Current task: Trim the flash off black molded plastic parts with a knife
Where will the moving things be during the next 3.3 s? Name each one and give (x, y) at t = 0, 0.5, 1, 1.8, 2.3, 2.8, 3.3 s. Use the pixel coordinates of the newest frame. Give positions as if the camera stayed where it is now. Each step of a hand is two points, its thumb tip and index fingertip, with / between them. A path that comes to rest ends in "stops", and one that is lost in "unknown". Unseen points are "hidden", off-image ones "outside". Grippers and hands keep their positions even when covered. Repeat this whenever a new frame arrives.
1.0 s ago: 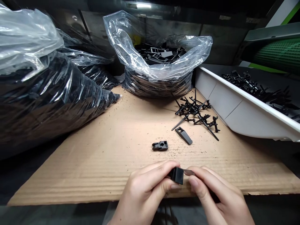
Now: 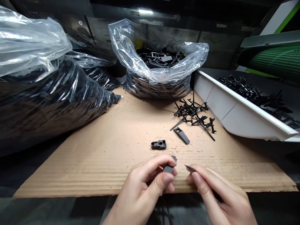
trimming knife: (193, 171) (187, 166) (185, 176) (187, 173) (190, 191) (196, 184) (193, 175)
black plastic latch body: (170, 166) (172, 165) (173, 171) (174, 174) (175, 174) (172, 172) (169, 165)
left hand: (173, 174)/(177, 161) (173, 172)/(183, 165) (172, 174)/(181, 166) (164, 176)/(182, 171) (167, 177)/(182, 169) (174, 177)/(183, 169) (169, 174)/(173, 159)
right hand: (195, 180)/(187, 170) (191, 176)/(185, 169) (189, 192)/(180, 182) (190, 181)/(187, 194) (185, 189)/(184, 211) (184, 182)/(181, 176) (188, 183)/(181, 170)

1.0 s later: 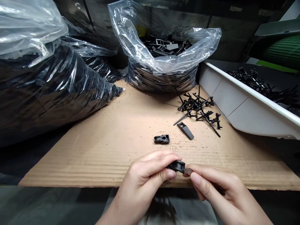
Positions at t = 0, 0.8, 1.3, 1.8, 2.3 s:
trimming knife: (190, 172) (192, 169) (196, 188) (203, 182) (198, 171)
black plastic latch body: (177, 166) (178, 170) (179, 170) (176, 167) (173, 160)
left hand: (175, 170)/(187, 162) (167, 171)/(187, 167) (171, 172)/(188, 165) (179, 172)/(188, 166) (173, 170)/(177, 154)
right hand: (195, 189)/(184, 178) (195, 177)/(191, 190) (190, 186)/(189, 207) (189, 178)/(187, 173) (192, 179)/(185, 166)

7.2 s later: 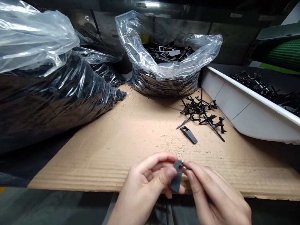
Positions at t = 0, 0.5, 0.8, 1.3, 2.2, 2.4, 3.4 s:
trimming knife: (187, 167) (189, 169) (190, 171) (189, 182) (192, 177) (192, 180) (192, 186)
black plastic latch body: (177, 176) (175, 169) (176, 169) (177, 177) (180, 178) (181, 181) (181, 183)
left hand: (180, 170)/(179, 162) (177, 171)/(184, 162) (176, 172)/(187, 164) (173, 176)/(188, 173) (169, 179)/(185, 177) (169, 181)/(186, 178) (173, 181)/(187, 180)
right hand: (189, 175)/(184, 166) (197, 178)/(190, 172) (195, 182)/(188, 173) (191, 188)/(188, 200) (198, 188)/(192, 192) (197, 184)/(195, 203) (200, 192)/(192, 201)

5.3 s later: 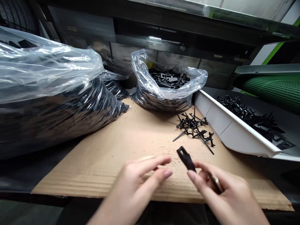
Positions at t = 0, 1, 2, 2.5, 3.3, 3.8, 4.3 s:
trimming knife: (215, 181) (179, 172) (183, 162) (195, 178) (184, 180) (183, 181) (181, 177)
flat black plastic lever: (186, 159) (171, 169) (171, 172) (171, 176) (173, 173) stops
left hand: (169, 170)/(176, 163) (169, 176)/(172, 179) (170, 178)/(171, 184) (166, 172)/(169, 189) (175, 175)/(178, 188) (175, 177)/(180, 188) (176, 178)/(180, 193)
right hand: (192, 170)/(188, 166) (185, 176)/(178, 177) (186, 164)/(180, 165) (181, 178)/(181, 193) (189, 191)/(181, 179) (188, 188)/(180, 178) (186, 183)/(179, 180)

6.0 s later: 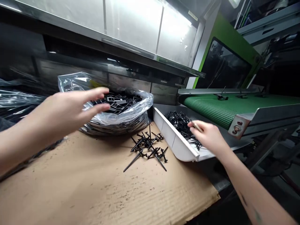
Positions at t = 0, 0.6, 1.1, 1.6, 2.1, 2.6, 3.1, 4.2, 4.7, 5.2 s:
trimming knife: (197, 127) (191, 119) (151, 197) (112, 188) (104, 189) (142, 178) (174, 162) outside outside outside
black plastic latch body: hidden hidden (127, 185) outside outside outside outside outside outside outside
black plastic latch body: hidden hidden (120, 214) outside (77, 211) (89, 207) (91, 205) stops
flat black plastic lever: hidden hidden (85, 205) (87, 190) (108, 192) (126, 193) (130, 193) stops
black plastic sprue: hidden hidden (103, 199) (90, 202) (88, 214) (113, 196) hidden hidden hidden hidden
right hand: (187, 129)/(185, 128) (178, 113)/(178, 113) (126, 191)/(131, 183) (97, 206)/(92, 199) (97, 193)/(101, 210) (120, 176)/(122, 188) (157, 152)/(162, 136) outside outside outside

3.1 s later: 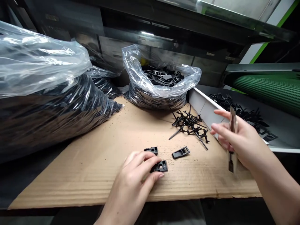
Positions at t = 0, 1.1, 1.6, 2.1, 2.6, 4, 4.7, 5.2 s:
trimming knife: (232, 139) (197, 181) (183, 178) (194, 177) (193, 177) (189, 196) (179, 174) (193, 165)
black plastic latch body: (160, 166) (174, 176) (174, 177) (175, 175) (172, 170) (172, 174) (170, 170) (171, 176)
left hand: (158, 169)/(164, 163) (169, 181)/(181, 169) (169, 183)/(182, 172) (170, 182)/(182, 170) (176, 179)/(178, 177) (170, 181)/(176, 168) (172, 178)/(175, 166) (177, 184)/(180, 172)
right hand: (213, 125)/(214, 112) (200, 182)/(191, 185) (186, 182)/(183, 192) (184, 176)/(183, 185) (194, 184)/(188, 184) (190, 203)/(184, 215) (183, 183)/(175, 174) (179, 164)/(179, 158)

